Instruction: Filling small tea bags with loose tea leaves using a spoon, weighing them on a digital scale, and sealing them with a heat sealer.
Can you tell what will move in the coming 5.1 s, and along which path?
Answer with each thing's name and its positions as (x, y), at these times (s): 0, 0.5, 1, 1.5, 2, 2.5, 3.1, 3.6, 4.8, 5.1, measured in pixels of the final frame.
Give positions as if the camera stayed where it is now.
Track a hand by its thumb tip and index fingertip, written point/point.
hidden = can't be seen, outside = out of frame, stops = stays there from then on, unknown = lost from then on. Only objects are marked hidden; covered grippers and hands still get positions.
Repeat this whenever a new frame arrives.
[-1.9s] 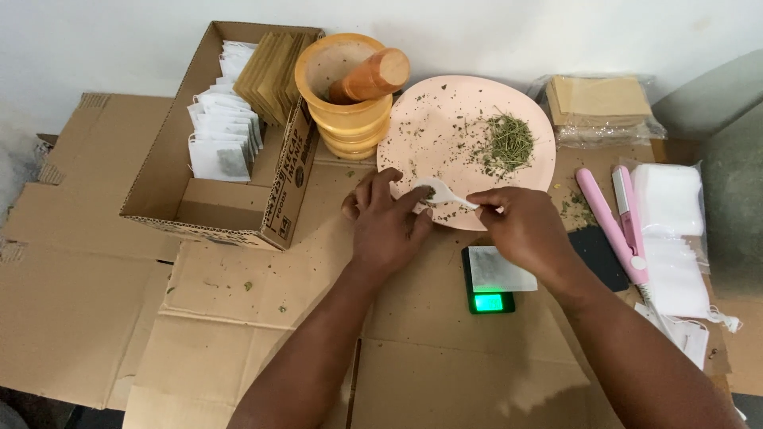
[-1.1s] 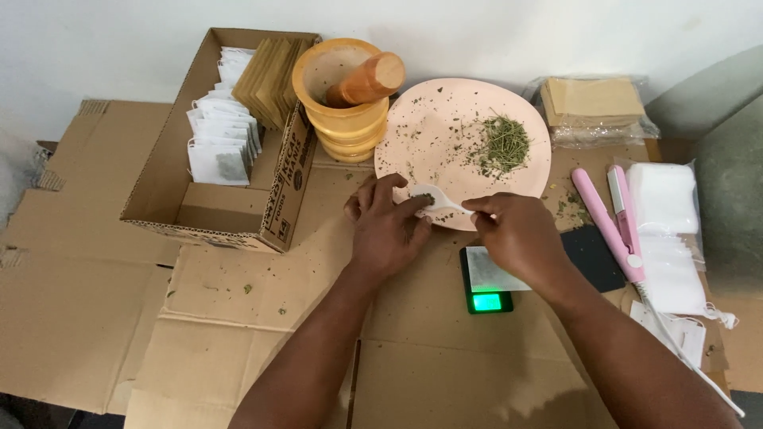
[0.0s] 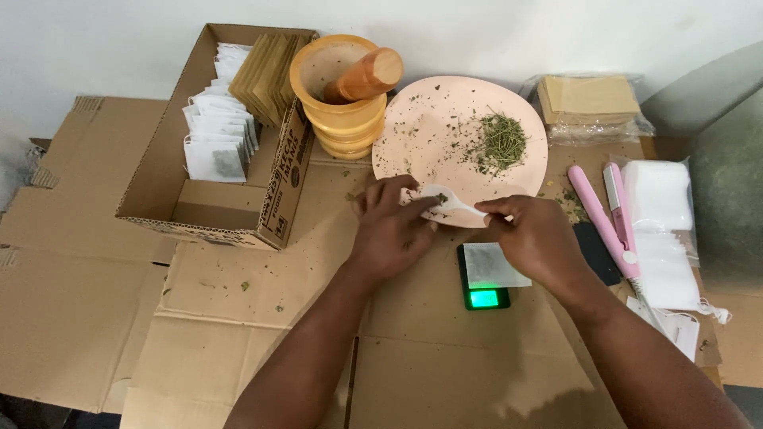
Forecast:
white plastic spoon: (461, 209) (467, 200) (467, 201) (573, 224) (594, 230) (577, 236) (509, 251) (508, 252) (476, 255) (461, 239)
white tea bag with string: (492, 266) (492, 266) (492, 266) (492, 266) (519, 267) (471, 253) (439, 259) (439, 274) (438, 271) (436, 254)
left hand: (432, 230)/(433, 206) (418, 222)/(416, 212) (422, 212)/(421, 207) (511, 296)/(514, 233) (522, 287)/(545, 213) (488, 280)/(483, 188) (453, 286)/(454, 210) (442, 267)/(440, 214) (439, 258)/(436, 207) (433, 250)/(430, 202)
right hand: (492, 220)/(480, 209) (491, 214)/(478, 204) (501, 213)/(487, 201) (612, 247)/(601, 230) (630, 252)/(617, 237) (619, 260)/(604, 241) (555, 272)/(530, 249) (554, 273)/(530, 250) (540, 259)/(483, 250) (531, 259)/(504, 264)

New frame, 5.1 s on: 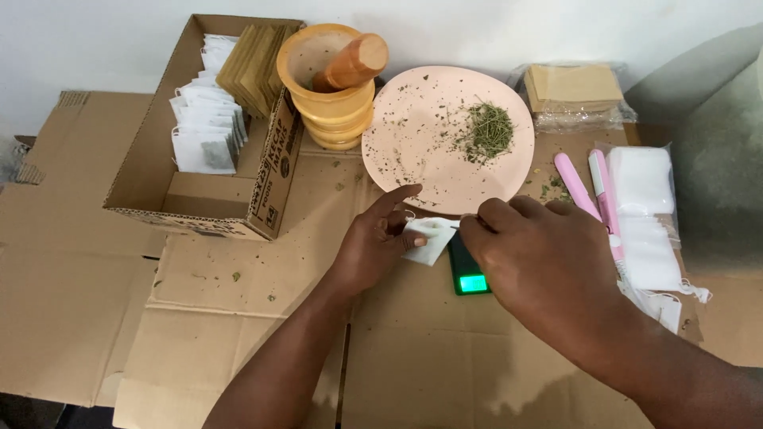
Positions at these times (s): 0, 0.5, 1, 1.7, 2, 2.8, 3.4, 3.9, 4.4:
white plastic spoon: (451, 223) (454, 222) (474, 162) (469, 180) stops
white tea bag with string: (428, 241) (424, 244) (420, 243) (428, 231) (451, 229) (481, 247) stops
left hand: (424, 236)/(421, 189) (418, 237)/(418, 190) (414, 229)/(409, 182) (426, 231)/(414, 190) (435, 241)/(432, 205) (445, 247)/(445, 220) (407, 218)/(409, 209) stops
right hand: (519, 241)/(493, 246) (516, 233)/(484, 234) (510, 177)/(499, 165) (452, 220)/(441, 213) (485, 222)/(478, 215) (515, 257)/(510, 252) (533, 248)/(531, 235) stops

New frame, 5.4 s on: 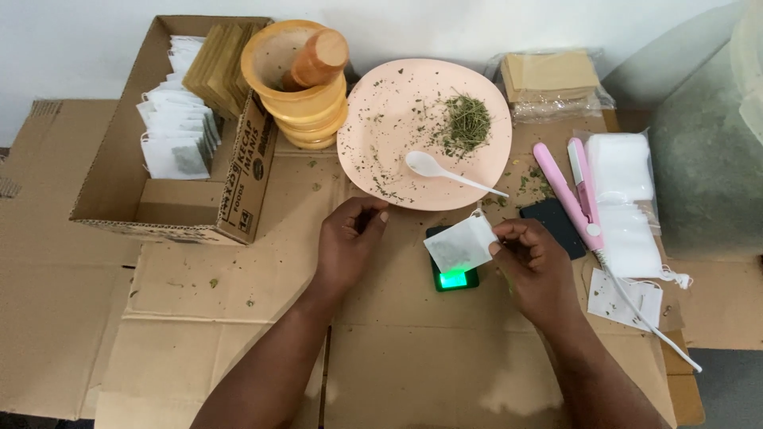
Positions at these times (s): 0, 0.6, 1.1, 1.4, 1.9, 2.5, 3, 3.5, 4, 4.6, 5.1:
white tea bag with string: (460, 244) (449, 234) (434, 227) (424, 225) (378, 194) (288, 156) (281, 146) (289, 148) stops
left hand: (382, 214)/(385, 208) (439, 251)/(428, 206) (423, 241)/(422, 217) (420, 236)/(419, 223) (364, 197)/(368, 193) (319, 191)/(278, 169) (322, 190)/(312, 174) (333, 191)/(315, 172) (335, 193)/(309, 169) (340, 197)/(316, 170) (362, 202)/(365, 207)
right hand: (498, 246)/(498, 235) (472, 230)/(465, 213) (458, 223)/(456, 202) (448, 221)/(446, 201) (397, 176)/(393, 160) (308, 144)/(305, 136) (304, 146)/(289, 139) (314, 152)/(305, 146) (379, 164)/(367, 158) (464, 175)/(460, 167) (476, 202)/(467, 194)

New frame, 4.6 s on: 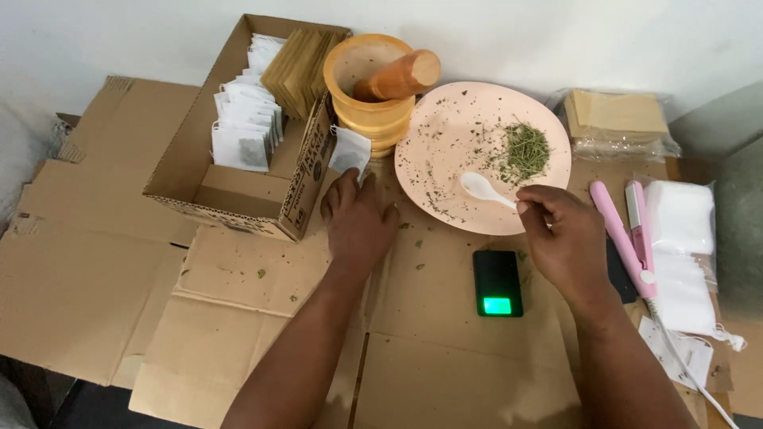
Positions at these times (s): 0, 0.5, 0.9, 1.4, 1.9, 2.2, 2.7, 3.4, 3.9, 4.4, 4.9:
black scale cover: (620, 272) (620, 272) (620, 272) (620, 272) (620, 272) (620, 272) (620, 272) (598, 266) (579, 279) (525, 283) (496, 278)
left hand: (391, 207)/(370, 177) (418, 215)/(419, 221) (454, 272)/(470, 254) (458, 277)/(473, 267) (458, 278)/(474, 262) (458, 278)/(474, 264) (458, 278)/(473, 263) stops
right hand: (524, 204)/(521, 195) (536, 233)/(527, 223) (538, 315)/(518, 299) (533, 317)/(516, 302) (531, 317)/(513, 301) (534, 317)/(514, 302) (534, 310)/(522, 293) (581, 285)/(598, 258) (568, 300)/(590, 274) (513, 300)/(534, 270) (473, 291)/(505, 260)

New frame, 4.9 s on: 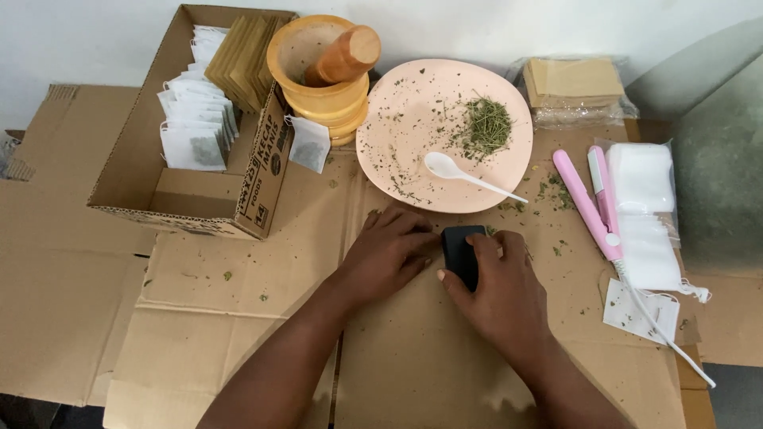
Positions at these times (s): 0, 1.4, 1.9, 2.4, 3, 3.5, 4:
black digital pocket scale: (463, 259) (469, 261) (474, 261) (568, 183) (571, 174) (557, 170) (557, 170)
black scale cover: (465, 255) (469, 259) (475, 258) (570, 179) (572, 170) (558, 166) (558, 166)
pink heat sealer: (591, 204) (591, 204) (606, 202) (632, 194) (606, 187) (604, 169) (591, 193)
left hand: (429, 258)/(438, 242) (463, 303)/(468, 230) (473, 299)/(481, 229) (571, 209)/(578, 144) (574, 200)/(596, 114) (436, 213)/(432, 176) (379, 220)/(381, 188)
right hand: (444, 270)/(473, 236) (586, 230)/(602, 202) (603, 228)/(625, 206) (626, 222)/(655, 209) (591, 209)/(615, 202) (572, 214)/(588, 190) (479, 248)/(484, 223)

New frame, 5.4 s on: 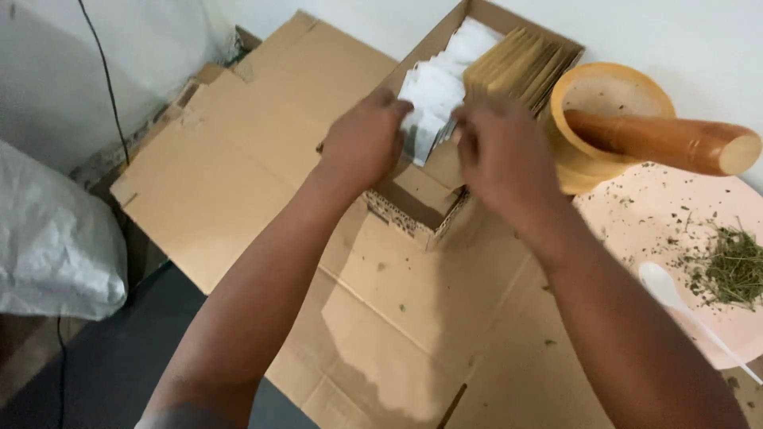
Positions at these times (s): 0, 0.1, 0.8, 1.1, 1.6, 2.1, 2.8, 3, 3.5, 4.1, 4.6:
white tea bag with string: (415, 137) (415, 137) (417, 143) (418, 136) (426, 121) (543, 237) (658, 295) (644, 309) (647, 317) (618, 316) (655, 322)
left hand: (397, 135)/(406, 112) (398, 135)/(410, 116) (392, 132)/(406, 119) (390, 119)/(403, 116) (421, 98)/(423, 110) (580, 231)/(610, 219) (632, 309)/(633, 281) (618, 313)/(616, 297) (628, 317)/(629, 307) (604, 315)/(609, 311) (624, 336)/(639, 310)
right hand: (461, 133)/(455, 121) (459, 164)/(457, 149) (449, 223)/(450, 201) (450, 223)/(450, 201) (461, 222)/(462, 194) (543, 243)/(545, 225) (648, 320)/(647, 314) (665, 318)/(671, 316) (675, 325)/(692, 299) (714, 329)/(762, 304) (706, 334)/(723, 311)

